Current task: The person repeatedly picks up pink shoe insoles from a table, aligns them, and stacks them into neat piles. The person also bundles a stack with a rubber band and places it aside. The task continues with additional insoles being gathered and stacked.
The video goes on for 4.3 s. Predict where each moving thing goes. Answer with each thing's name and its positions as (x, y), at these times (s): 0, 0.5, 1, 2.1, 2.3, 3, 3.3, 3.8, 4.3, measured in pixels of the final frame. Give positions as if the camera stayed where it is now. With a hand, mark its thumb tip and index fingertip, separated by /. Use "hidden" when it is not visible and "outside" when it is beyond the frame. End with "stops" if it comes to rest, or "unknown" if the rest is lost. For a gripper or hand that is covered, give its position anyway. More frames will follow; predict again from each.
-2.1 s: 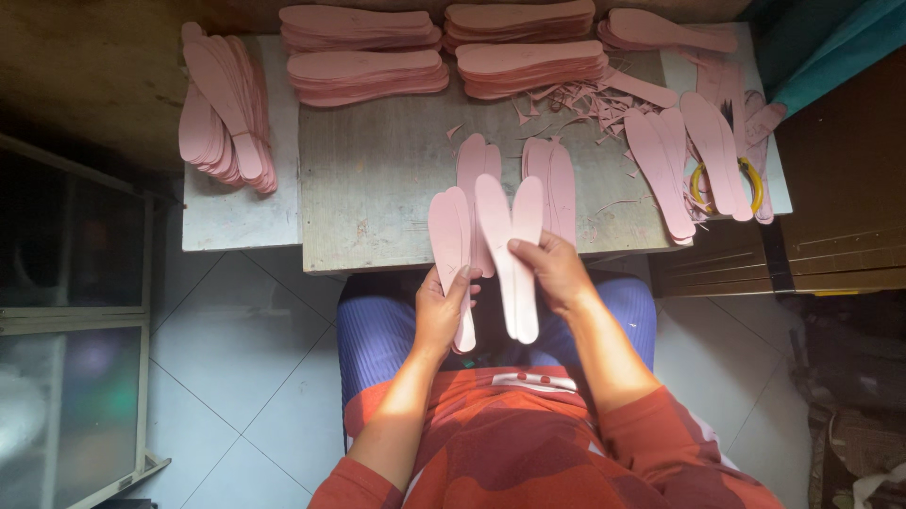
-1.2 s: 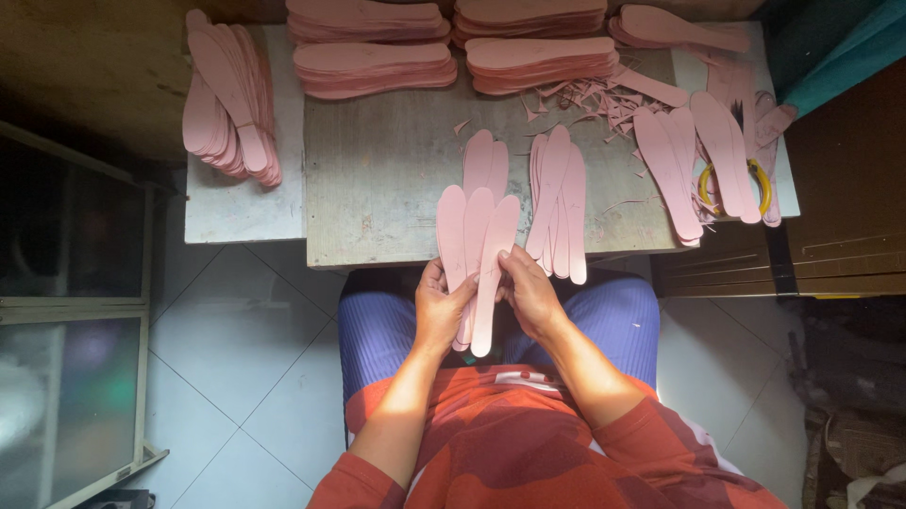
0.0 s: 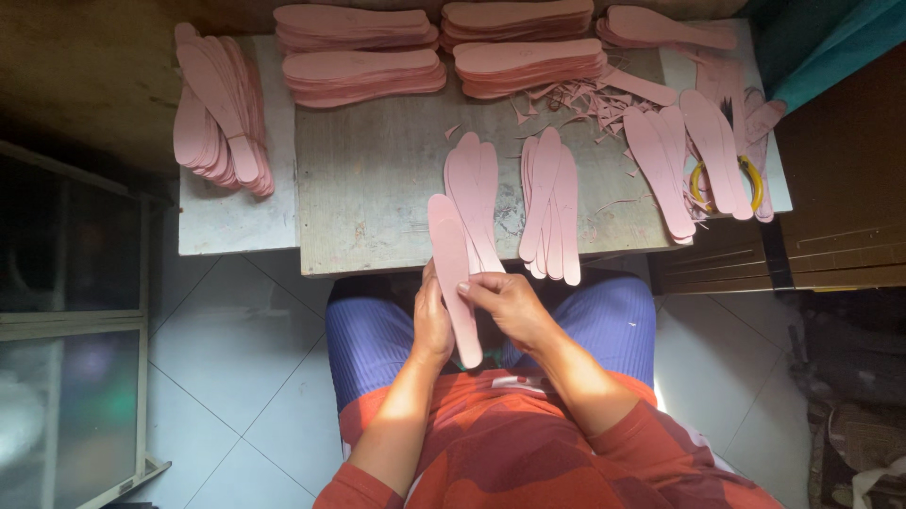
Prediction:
small bunch of pink insoles: (454, 280) (435, 283) (465, 212) (453, 232) (481, 262) (496, 319) (495, 321) (496, 321) (479, 302)
left hand: (434, 275)/(451, 256) (422, 257)/(418, 245) (456, 183)/(426, 170) (473, 222)/(468, 226) (504, 271)/(497, 260) (512, 331)/(509, 319) (505, 325)/(507, 310) (506, 330)/(506, 309) (479, 306)/(495, 306)
right hand: (463, 287)/(453, 284) (492, 272)/(488, 253) (550, 230)/(579, 186) (473, 313)/(476, 277) (528, 250)/(545, 214) (527, 265)/(524, 226) (522, 269)/(524, 226) (531, 275)/(524, 225) (528, 269)/(518, 234)

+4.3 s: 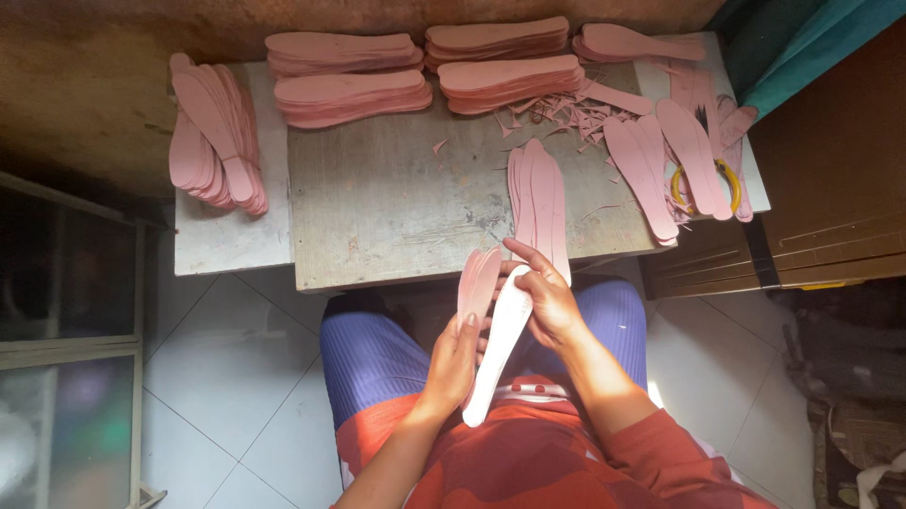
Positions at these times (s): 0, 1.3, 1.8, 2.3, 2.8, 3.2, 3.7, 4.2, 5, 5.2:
small bunch of pink insoles: (473, 314) (402, 226) (471, 278) (469, 283) (460, 285) (466, 284) (456, 274) (485, 293) (507, 337) (507, 341)
single pink insole: (498, 344) (559, 219) hidden hidden hidden hidden hidden hidden hidden hidden
left hand: (472, 317)/(488, 317) (429, 228)/(403, 214) (490, 273)/(486, 262) (487, 280)/(484, 270) (479, 282)/(474, 271) (482, 277)/(481, 267) (462, 270)/(464, 259) (494, 299)/(493, 286) (534, 352)/(534, 339) (532, 348)/(536, 348)
right hand: (519, 279)/(507, 246) (557, 247)/(569, 229) (503, 251)/(533, 211) (560, 245)/(578, 207) (535, 262)/(564, 228) (581, 257)/(580, 240) (502, 295)/(505, 273) (534, 272)/(538, 258) (528, 274)/(530, 249) (526, 272)/(541, 238)

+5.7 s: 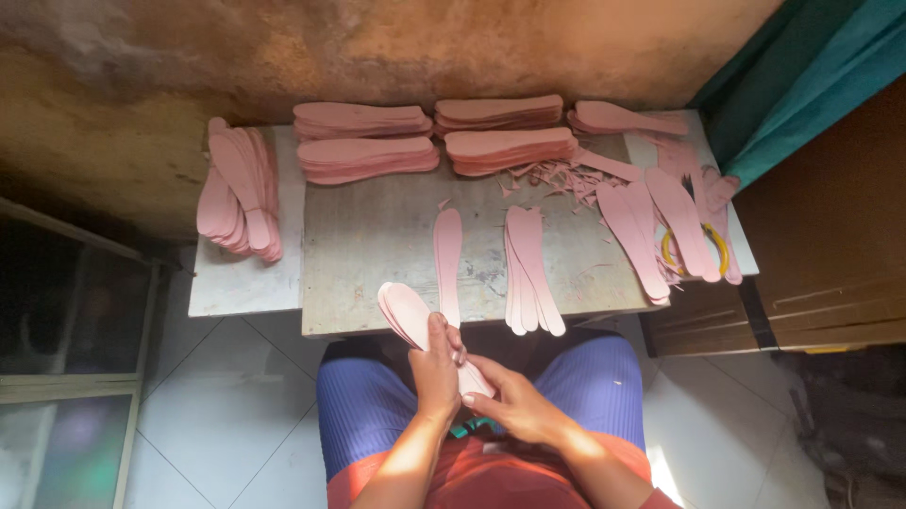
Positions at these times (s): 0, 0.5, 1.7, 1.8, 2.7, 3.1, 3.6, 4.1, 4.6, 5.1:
thick stack of pink insoles: (368, 158) (368, 158) (380, 176) (380, 180) (366, 199) (369, 206) (360, 209) (361, 214) (376, 266) (374, 275)
small bunch of pink insoles: (432, 336) (415, 303) (375, 302) (377, 309) (372, 252) hidden hidden hidden hidden hidden
left hand: (434, 319)/(452, 330) (413, 312)/(430, 303) (375, 305)/(388, 292) (377, 309)/(390, 297) (373, 255)/(354, 245) (372, 227)/(344, 225) (373, 235)/(351, 222) (375, 253)/(362, 241) (402, 305)/(393, 287) (310, 311)/(286, 307)
right hand: (466, 395)/(461, 354) (446, 362)/(436, 348) (403, 182)/(410, 166) (403, 197)/(407, 174) (394, 232)/(402, 194) (396, 226)/(405, 191) (370, 230)/(383, 198) (369, 249)/(398, 205) (391, 298)/(415, 268) (407, 300)/(399, 265)

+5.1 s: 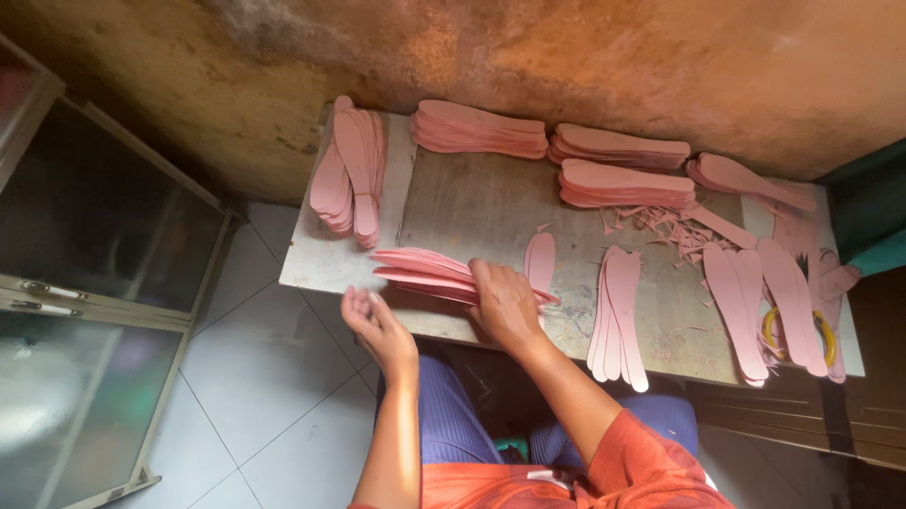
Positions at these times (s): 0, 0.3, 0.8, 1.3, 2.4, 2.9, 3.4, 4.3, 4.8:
thick stack of pink insoles: (460, 279) (459, 282) (469, 279) (503, 279) (452, 273) (446, 273) (462, 284) (497, 316) (541, 423)
left hand: (378, 296)/(354, 285) (393, 242)/(376, 220) (405, 275)/(363, 257) (451, 299)/(467, 219) (456, 308)/(425, 263) (454, 309)/(422, 257) (462, 318)/(436, 263) (480, 345)/(408, 271) (566, 432)/(553, 377)
right hand: (473, 307)/(476, 271) (475, 316)/(478, 262) (470, 301)/(478, 258) (459, 319)/(484, 265) (507, 263)/(520, 236) (480, 298)/(492, 245) (491, 295)/(490, 249) (506, 360)/(497, 328) (673, 354)/(637, 308)

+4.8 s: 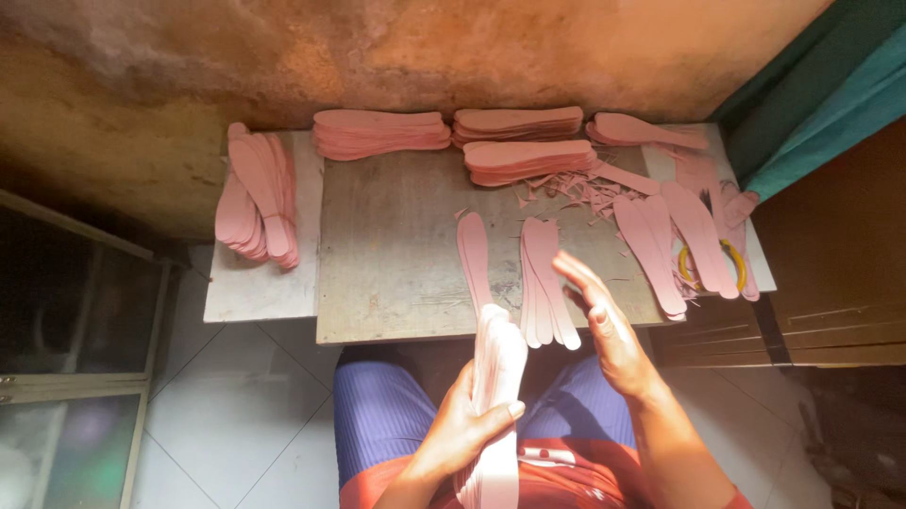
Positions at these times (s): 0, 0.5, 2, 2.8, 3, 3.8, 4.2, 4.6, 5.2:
thick stack of pink insoles: (494, 403) (516, 428) (463, 382) (435, 380) (445, 374) (475, 404) (492, 413) (500, 419) (520, 404)
thin rubber band: hidden hidden hidden hidden (539, 213) (529, 347) (527, 355) (524, 364) (520, 377)
left hand: (516, 405)/(501, 356) (539, 433)/(535, 385) (455, 374)/(472, 362) (423, 377)/(440, 360) (432, 369)/(454, 359) (445, 396)/(500, 375) (466, 402)/(515, 398) (481, 407)/(520, 389) (531, 405)/(506, 358)
right hand: (590, 311)/(558, 274) (510, 360)/(521, 371) (608, 274)/(640, 268) (540, 204)/(543, 207) (554, 225)/(550, 224) (554, 340)/(549, 349) (538, 372)/(539, 372) (603, 328)/(584, 335) (566, 429)/(542, 413)

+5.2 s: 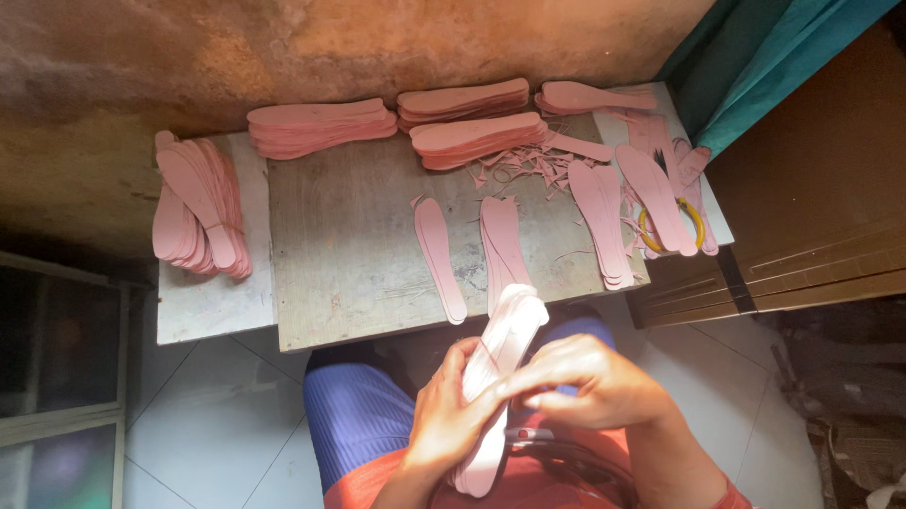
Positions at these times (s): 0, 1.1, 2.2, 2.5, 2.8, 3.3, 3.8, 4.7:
thick stack of pink insoles: (494, 386) (474, 360) (458, 340) (425, 318) (390, 299) (368, 306) (336, 251) (261, 220)
thin rubber band: (490, 359) hidden hidden (412, 297) (381, 290) (338, 306) (337, 284) (269, 241)
left hand: (505, 385)/(478, 341) (480, 390)/(468, 347) (466, 345)/(412, 309) (415, 328)/(391, 297) (370, 304)/(358, 279) (279, 303)/(280, 288) (334, 303)/(346, 294) (266, 261)/(242, 292)
right hand: (540, 404)/(515, 392) (512, 396)/(529, 308) (457, 325)/(444, 297) (441, 358)/(438, 311) (419, 353)/(431, 280) (436, 330)/(403, 276) (352, 202)/(358, 160) (427, 383)/(413, 350)

